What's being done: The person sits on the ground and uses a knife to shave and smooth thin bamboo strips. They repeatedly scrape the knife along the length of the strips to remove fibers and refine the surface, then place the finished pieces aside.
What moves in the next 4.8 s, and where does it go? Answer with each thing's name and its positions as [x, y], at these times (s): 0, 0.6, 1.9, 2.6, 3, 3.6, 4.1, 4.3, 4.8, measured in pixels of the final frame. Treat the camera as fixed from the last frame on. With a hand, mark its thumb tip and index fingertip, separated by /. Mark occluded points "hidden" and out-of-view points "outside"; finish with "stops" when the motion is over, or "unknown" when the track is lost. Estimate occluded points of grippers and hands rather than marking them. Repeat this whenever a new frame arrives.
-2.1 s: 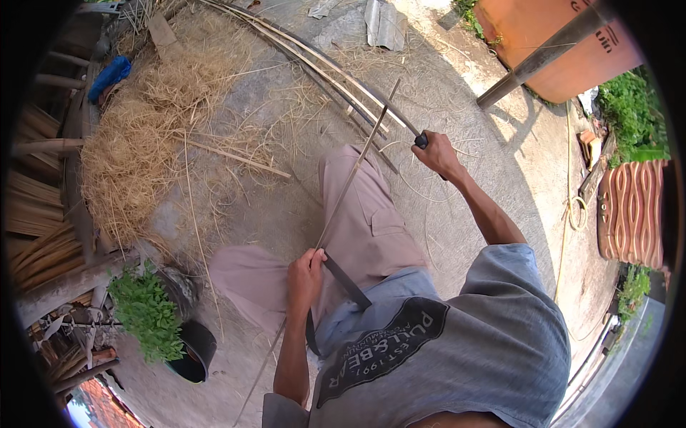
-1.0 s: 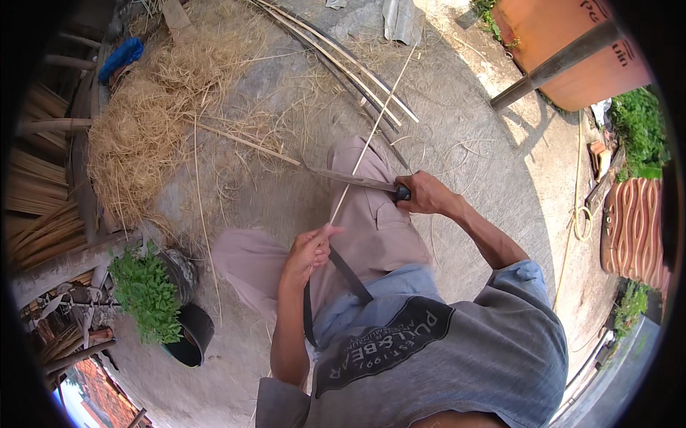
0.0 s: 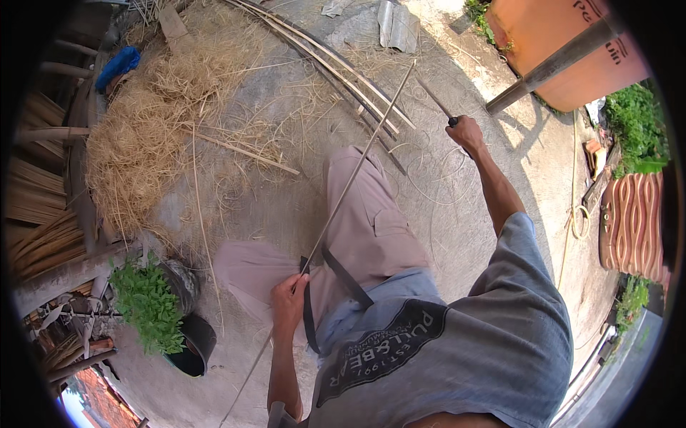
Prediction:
knife with black handle: [442, 107] [413, 160] [413, 151] [462, 209] [431, 248] [533, 218] [422, 24] outside outside
long thin bamboo strip: [318, 244] [304, 261] [254, 185] [276, 195] [319, 216] [237, 175] [160, 136] [154, 115] [136, 57]
left hand: [305, 278]/[306, 279] [285, 291]/[285, 288] [249, 312]/[249, 313] [258, 330]/[254, 330] [295, 374]/[291, 371] [247, 393]/[257, 398] [163, 289]/[187, 306] [133, 172]/[145, 184] [109, 25]/[108, 35]
right hand: [445, 131]/[452, 131] [409, 138]/[423, 121] [404, 170]/[419, 169] [465, 224]/[469, 229] [431, 304]/[449, 288] [536, 267]/[544, 260] [427, 27]/[443, 32] outside outside

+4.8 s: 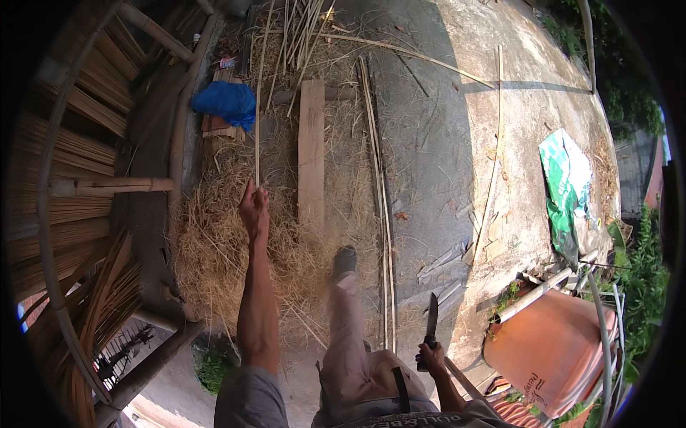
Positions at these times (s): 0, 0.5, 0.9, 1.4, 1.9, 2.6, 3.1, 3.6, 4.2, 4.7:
knife with black handle: [430, 330] [427, 278] [450, 267] [426, 191] [424, 163] [323, 110] [303, 143] [298, 195] [267, 102] [253, 89]
long thin bamboo strip: [258, 107] [316, 43] stops
left hand: [258, 187]/[250, 179] [303, 193]/[302, 189] [319, 380]/[318, 386] [312, 127]/[317, 133] [252, 261]/[253, 265] [172, 78]/[177, 89] [199, 97]/[191, 109] [192, 40]/[178, 49] [200, 17]/[191, 19] [200, 10]/[190, 10]
right hand: [421, 344]/[426, 346] [420, 302]/[429, 303] [440, 279]/[439, 286] [425, 209]/[432, 210] [415, 173]/[418, 181] [307, 114]/[320, 134] [281, 149]/[281, 162] [286, 191]/[281, 201] [252, 95]/[246, 107] [236, 81]/[229, 95]

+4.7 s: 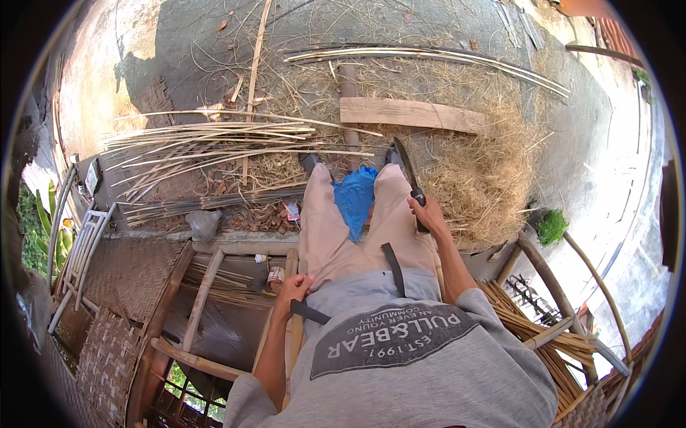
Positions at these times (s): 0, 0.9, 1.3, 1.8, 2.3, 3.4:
knife with black handle: [412, 180] [437, 196] [442, 139] [429, 108] [426, 87] [482, 187]
left hand: [313, 276]/[310, 289] [317, 284]/[322, 296] [327, 291]/[330, 296] [333, 257]/[335, 263] [353, 189]/[352, 194] [347, 161]/[343, 153]
right hand: [408, 199]/[414, 204] [440, 223]/[443, 215] [433, 162]/[437, 163] [425, 127]/[431, 128] [419, 96]/[425, 94] [478, 181]/[475, 183]

